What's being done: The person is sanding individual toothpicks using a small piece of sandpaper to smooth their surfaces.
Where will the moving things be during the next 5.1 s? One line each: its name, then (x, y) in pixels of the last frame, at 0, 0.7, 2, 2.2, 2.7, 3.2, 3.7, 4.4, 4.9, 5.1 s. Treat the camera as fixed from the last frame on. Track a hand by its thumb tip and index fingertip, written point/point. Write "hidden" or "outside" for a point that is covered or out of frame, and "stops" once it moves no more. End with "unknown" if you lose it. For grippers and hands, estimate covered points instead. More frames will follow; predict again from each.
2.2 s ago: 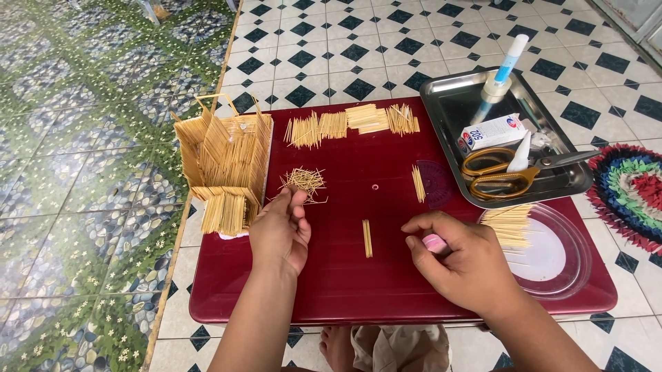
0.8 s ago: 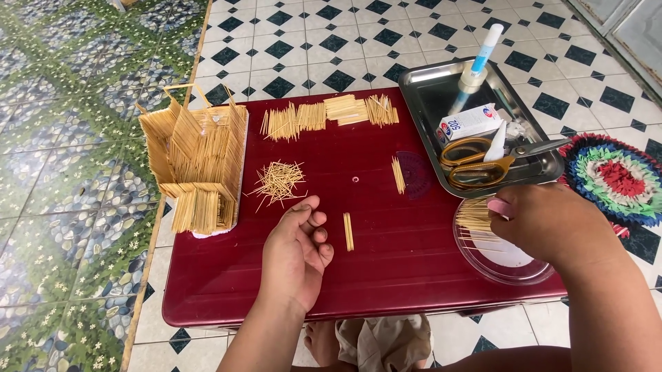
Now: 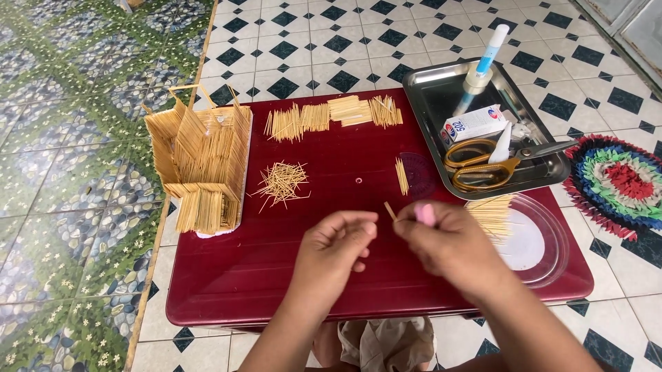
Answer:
small pink sanding file: (425, 214) (421, 227) (413, 236) (412, 238) (408, 240) (409, 238) (399, 242) (402, 210) (400, 213) (387, 225)
wooden toothpick: (392, 214) (363, 226) (377, 236) (378, 239) (375, 240) (377, 238) (378, 231) (379, 238) (376, 237) (372, 243)
left hand: (371, 229)/(376, 219) (365, 227)/(369, 219) (379, 240)/(383, 236) (382, 240)/(385, 239) (381, 239)/(383, 243) (381, 242)/(385, 244) (382, 242)/(380, 239) (379, 244)/(381, 243) (374, 240)/(384, 244) (374, 241)/(382, 244)
right hand: (400, 227)/(397, 232) (395, 230)/(384, 214) (375, 275)/(376, 209) (378, 273)/(376, 213) (374, 277)/(374, 214) (380, 272)/(378, 210) (392, 238)/(394, 263) (402, 213)/(397, 237) (402, 216)/(401, 242) (391, 229)/(393, 252)

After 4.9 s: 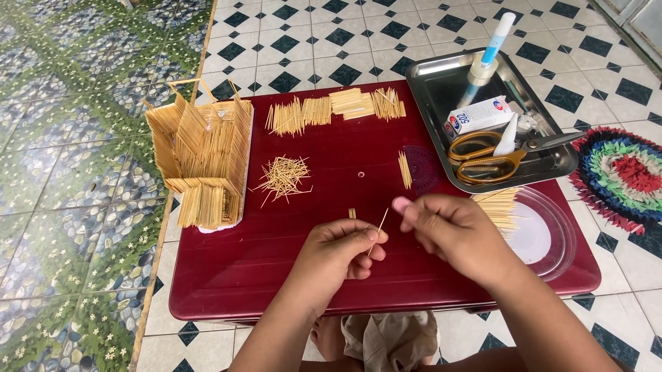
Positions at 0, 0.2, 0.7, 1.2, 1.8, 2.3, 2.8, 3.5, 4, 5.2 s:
small pink sanding file: (403, 207) (390, 219) (393, 223) (389, 236) (391, 216) (405, 206) (417, 197) (417, 232) stops
left hand: (377, 234)/(388, 238) (377, 235)/(385, 238) (375, 231)/(375, 233) (384, 249)/(387, 243) (382, 254)/(388, 249) (379, 248)/(386, 251) (383, 251)/(386, 248) (387, 243)/(392, 243) (385, 238)/(387, 243) (383, 240)/(386, 247)
right hand: (405, 210)/(404, 236) (394, 223)/(396, 246) (397, 221)/(389, 242) (393, 229)/(393, 256) (393, 220)/(389, 238) (406, 207)/(400, 230) (414, 210)/(404, 214) (385, 271)/(378, 206) (384, 273)/(379, 214) (390, 271)/(387, 220)

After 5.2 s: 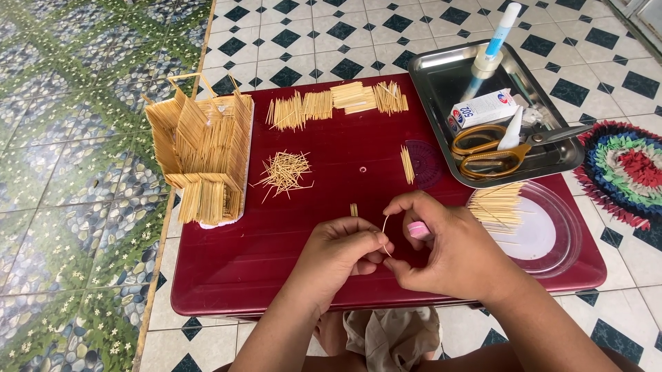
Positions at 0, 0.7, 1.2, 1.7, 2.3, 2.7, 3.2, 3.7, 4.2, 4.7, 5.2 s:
small pink sanding file: (418, 229) (431, 223) (421, 221) (436, 215) (511, 203) (509, 201) (428, 214) (413, 218) (390, 222) (392, 204) (387, 225)
wooden toothpick: (384, 237) (377, 226) (367, 212) hidden hidden hidden hidden hidden hidden hidden hidden
wooden toothpick: hidden hidden hidden hidden hidden hidden (386, 214) (358, 213) (379, 214) (384, 225) (384, 225)
left hand: (384, 236)/(387, 242) (377, 229)/(381, 232) (357, 215)/(358, 214) (282, 177)/(280, 172) (353, 214)/(362, 210) (351, 212)/(360, 212) (388, 224)/(391, 215) (359, 207)/(365, 209) (381, 224)/(381, 223) (385, 236)/(386, 231) (384, 237)/(389, 237)
right hand: (392, 267)/(388, 216) (396, 238)/(393, 201) (402, 222)/(392, 213) (413, 212)/(404, 204) (500, 220)/(515, 223) (502, 211)/(519, 223) (393, 222)/(390, 231) (406, 213)/(393, 224) (397, 222)/(392, 247) (400, 211)/(384, 216) (397, 224)/(393, 243)

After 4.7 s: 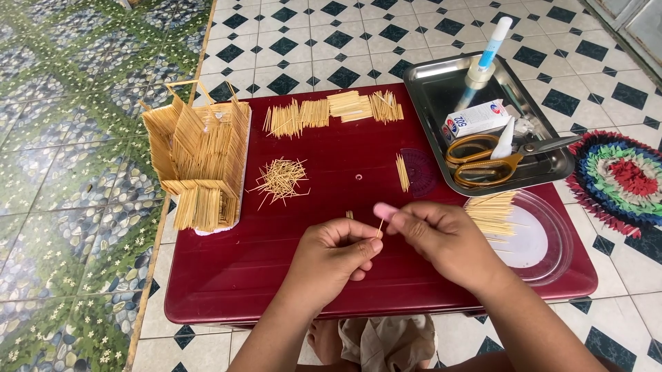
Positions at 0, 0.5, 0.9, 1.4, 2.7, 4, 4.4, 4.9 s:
small pink sanding file: (387, 212) (382, 232) (383, 233) (387, 231) (381, 228) (379, 233) stops
wooden toothpick: (379, 232) (379, 232) (375, 233) (375, 235) (362, 228) (375, 239) stops
left hand: (379, 243)/(381, 238) (378, 245)/(384, 245) (374, 240)/(382, 243) (373, 240)/(385, 244) (364, 223)/(372, 224) (379, 246)/(387, 245) (376, 245)/(387, 246) (373, 243)/(389, 249)
right hand: (394, 218)/(378, 223) (391, 232)/(387, 250) (395, 232)/(393, 252) (398, 230)/(395, 253) (390, 228)/(384, 249) (388, 229)/(384, 249) (389, 228)/(383, 246) (388, 230)/(392, 253)

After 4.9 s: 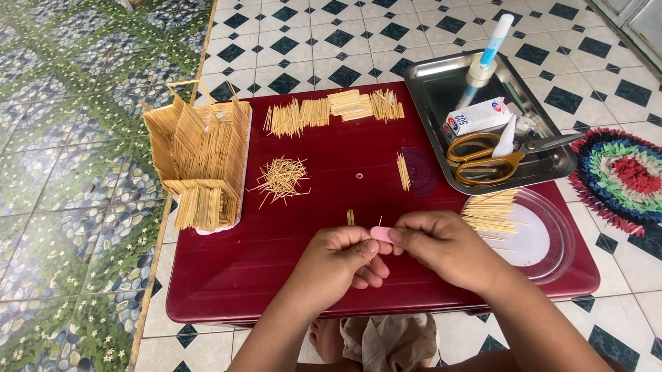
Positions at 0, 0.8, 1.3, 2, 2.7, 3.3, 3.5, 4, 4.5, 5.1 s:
small pink sanding file: (384, 235) (412, 228) (407, 236) (404, 240) stops
left hand: (376, 243)/(392, 248) (379, 237)/(388, 234) (383, 240)/(390, 236) (384, 240)/(386, 246) stops
right hand: (391, 230)/(395, 253) (386, 262)/(379, 200) (382, 270)/(375, 212) (385, 275)/(374, 217) stops

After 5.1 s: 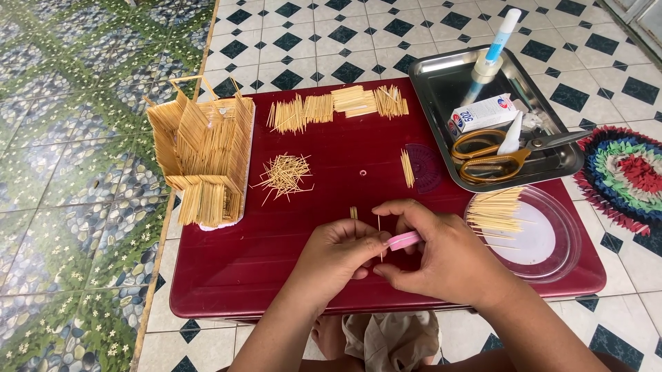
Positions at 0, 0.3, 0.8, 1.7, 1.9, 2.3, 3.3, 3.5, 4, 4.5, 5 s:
small pink sanding file: (403, 240) (403, 241) (404, 241) (403, 240) (408, 233) (410, 232) (406, 233) (406, 235) (421, 223) stops
wooden toothpick: (380, 239) (379, 240) (380, 239) (375, 237) (339, 220) (343, 222) (352, 226) (352, 225) hidden hidden hidden
left hand: (388, 238)/(387, 244) (381, 238)/(389, 245) (381, 238)/(389, 242) (379, 241)/(381, 239) (344, 226)/(345, 223) (343, 229)/(344, 224) (351, 231)/(352, 221) (348, 230)/(351, 219) (367, 260)/(354, 232) (391, 280)/(353, 224) (401, 273)/(353, 216)
right hand: (384, 273)/(375, 213) (384, 272)/(373, 213) (385, 273)/(375, 213) (380, 277)/(374, 205) (381, 273)/(384, 195) (388, 248)/(385, 197) (388, 246)/(383, 200) (390, 245)/(384, 199) (410, 231)/(400, 192) stops

